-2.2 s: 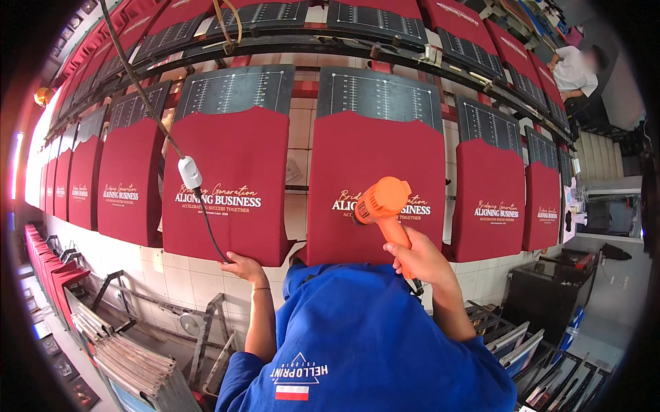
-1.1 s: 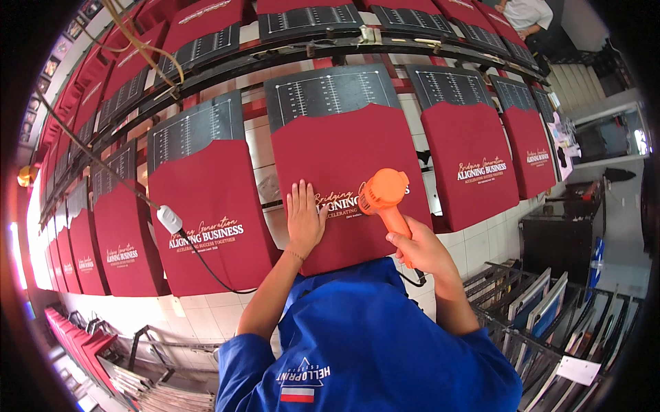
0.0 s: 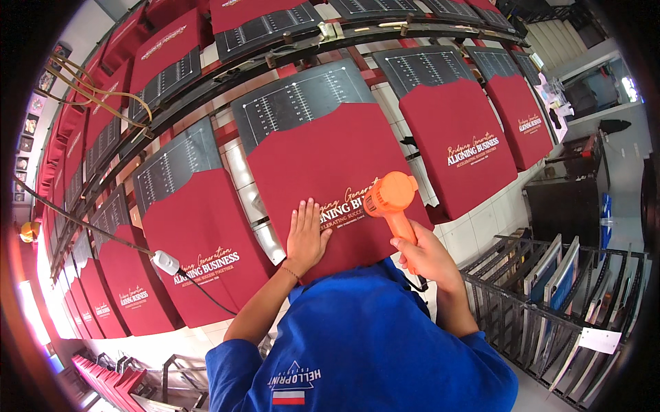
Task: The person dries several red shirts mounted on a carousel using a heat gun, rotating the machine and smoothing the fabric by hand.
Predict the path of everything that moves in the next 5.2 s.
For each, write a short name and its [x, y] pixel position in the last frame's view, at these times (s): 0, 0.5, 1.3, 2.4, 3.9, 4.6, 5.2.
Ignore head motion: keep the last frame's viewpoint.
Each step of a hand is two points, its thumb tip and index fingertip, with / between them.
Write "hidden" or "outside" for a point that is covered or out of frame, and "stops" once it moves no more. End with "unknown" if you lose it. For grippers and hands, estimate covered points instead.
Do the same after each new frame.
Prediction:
orange heat gun: [393, 201] [407, 196] [419, 195] [327, 213] [215, 256] [206, 259] [206, 254]
power cord with white plug socket: [166, 262] [166, 262] [166, 262] [166, 262] [120, 314] stops
left hand: [329, 227]/[314, 203] [328, 213]/[312, 190] [325, 215]/[310, 192] [198, 309]/[171, 307] [152, 327]/[148, 329] stops
right hand: [395, 242]/[394, 232] [406, 235]/[405, 225] [417, 233]/[415, 228] [340, 267]/[333, 237] [219, 299]/[227, 295] [215, 302]/[220, 296] [213, 299]/[218, 291]

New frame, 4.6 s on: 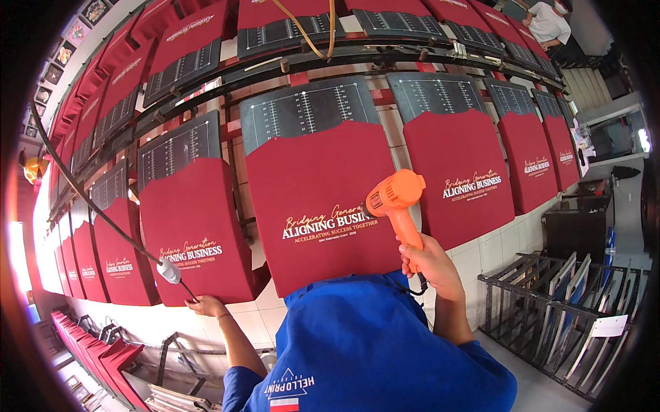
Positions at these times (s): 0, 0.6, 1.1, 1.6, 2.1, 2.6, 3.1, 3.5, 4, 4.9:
orange heat gun: [397, 200] [393, 195] [392, 193] [377, 202] [372, 204] [364, 204] [355, 205] [351, 201] [340, 212] [334, 212]
power cord with white plug socket: [169, 271] [169, 272] [171, 269] [171, 270] [171, 271] [170, 271] [174, 270] [173, 267] [179, 261] [164, 257]
right hand: [401, 246]/[397, 243] [393, 245]/[390, 239] [392, 244]/[391, 241] [385, 251]/[383, 247] [380, 252]/[380, 249] [373, 253]/[373, 251] [366, 254]/[366, 251] [365, 246]/[366, 246] [351, 257]/[354, 258] [340, 263]/[342, 258]

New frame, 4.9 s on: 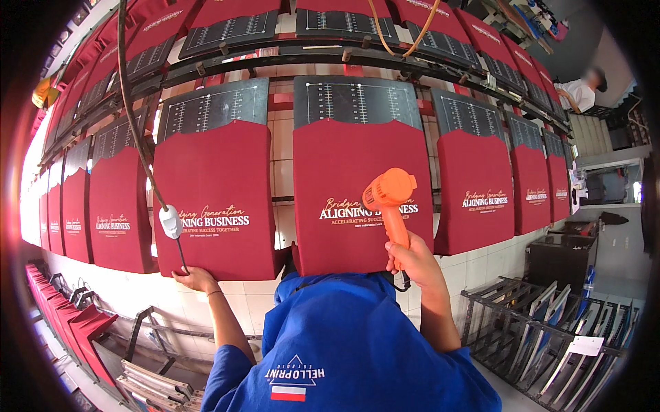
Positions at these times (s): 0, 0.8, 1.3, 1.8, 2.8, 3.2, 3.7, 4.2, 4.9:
orange heat gun: [390, 198] [382, 195] [369, 200] [365, 195] [352, 195] [344, 199] [344, 194] [347, 189] [351, 213]
power cord with white plug socket: [170, 221] [181, 229] [181, 225] [183, 222] hidden hidden [188, 224] [187, 223] [183, 219]
right hand: [390, 245]/[389, 242] [385, 241]/[385, 241] [378, 246]/[376, 244] [375, 240]/[376, 241] [362, 245]/[361, 242] [357, 248]/[358, 246] [357, 243]/[358, 242] [357, 237]/[358, 237] [363, 261]/[363, 259]

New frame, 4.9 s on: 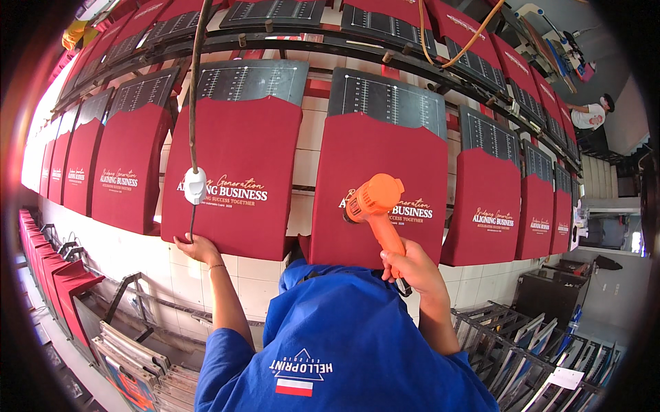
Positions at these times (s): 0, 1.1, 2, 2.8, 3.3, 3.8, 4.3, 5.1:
orange heat gun: [376, 204] [397, 209] [418, 211] [430, 215] [442, 218] [454, 220] [457, 224] [274, 185]
power cord with white plug socket: [195, 185] [193, 182] [190, 183] [188, 182] [186, 183] [180, 182] [174, 185] [76, 175]
left hand: [185, 233]/[175, 237] [185, 232]/[175, 236] [185, 232]/[174, 237] [185, 232]/[174, 237] [185, 232]/[173, 236] [183, 231]/[172, 236] [183, 232]/[170, 232] [91, 212]/[83, 208]
right hand: [381, 252]/[380, 251] [397, 256]/[396, 254] [414, 256]/[412, 255] [425, 258]/[422, 255] unknown

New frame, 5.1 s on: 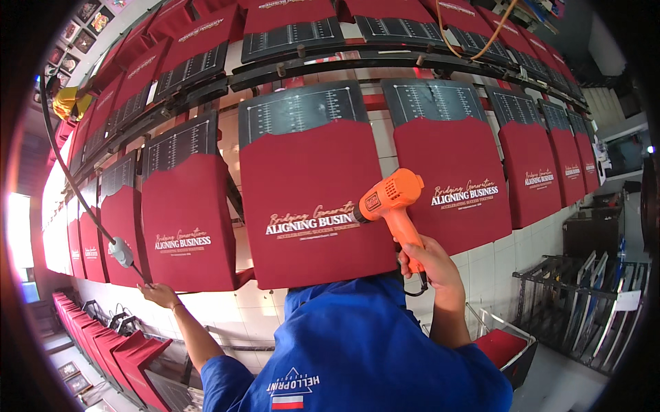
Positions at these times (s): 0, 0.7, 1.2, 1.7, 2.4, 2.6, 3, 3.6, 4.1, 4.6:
orange heat gun: [393, 201] [375, 202] [375, 199] [373, 199] [360, 191] [352, 199] [358, 204] [338, 204] [322, 205] [310, 206]
power cord with white plug socket: [122, 252] [111, 260] [112, 270] [127, 224] [120, 208] stops
left hand: [151, 286]/[139, 285] [139, 284]/[143, 293] [135, 282]/[138, 281] [143, 270]/[143, 273] outside/[176, 397] outside/[193, 410] outside outside outside [324, 354]/[344, 354]
right hand: [407, 244]/[401, 245] [373, 247]/[374, 250] [375, 247]/[374, 250] [368, 248]/[368, 250] [361, 238]/[363, 239] [358, 247]/[361, 249] [359, 252]/[360, 253] [342, 253]/[345, 251] [330, 255]/[334, 253] [319, 253]/[323, 253]

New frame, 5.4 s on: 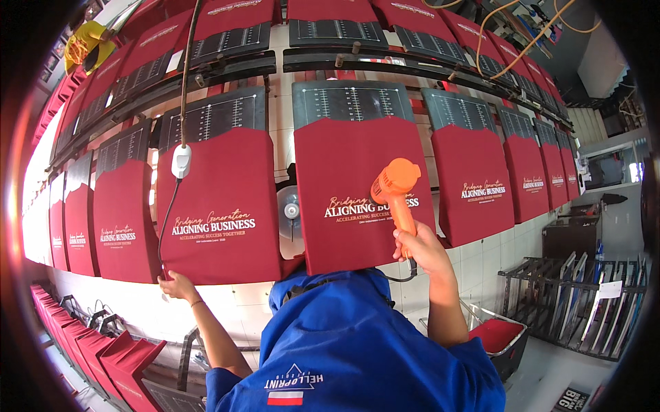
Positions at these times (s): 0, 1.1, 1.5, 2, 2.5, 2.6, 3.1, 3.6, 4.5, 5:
orange heat gun: [396, 187] [382, 186] [369, 191] [368, 186] [358, 189] [357, 188] [344, 192] [351, 180] [357, 208] [364, 208]
power cord with white plug socket: [181, 162] [185, 154] [186, 158] [188, 154] [192, 155] stops
left hand: [168, 271]/[159, 276] [175, 263]/[166, 270] [175, 263]/[165, 270] [176, 262]/[166, 270] [177, 262]/[167, 270] [177, 262]/[167, 270] [177, 262]/[167, 270] [177, 261]/[166, 269] [178, 262]/[167, 268] [188, 256]/[170, 261]
right hand: [400, 230]/[398, 232] [391, 228]/[391, 231] [386, 234]/[386, 234] [384, 227]/[384, 231] [376, 231]/[377, 233] [373, 232]/[374, 234] [365, 237]/[365, 235] [363, 225]/[363, 225] [364, 255]/[364, 255] [370, 253]/[371, 254]

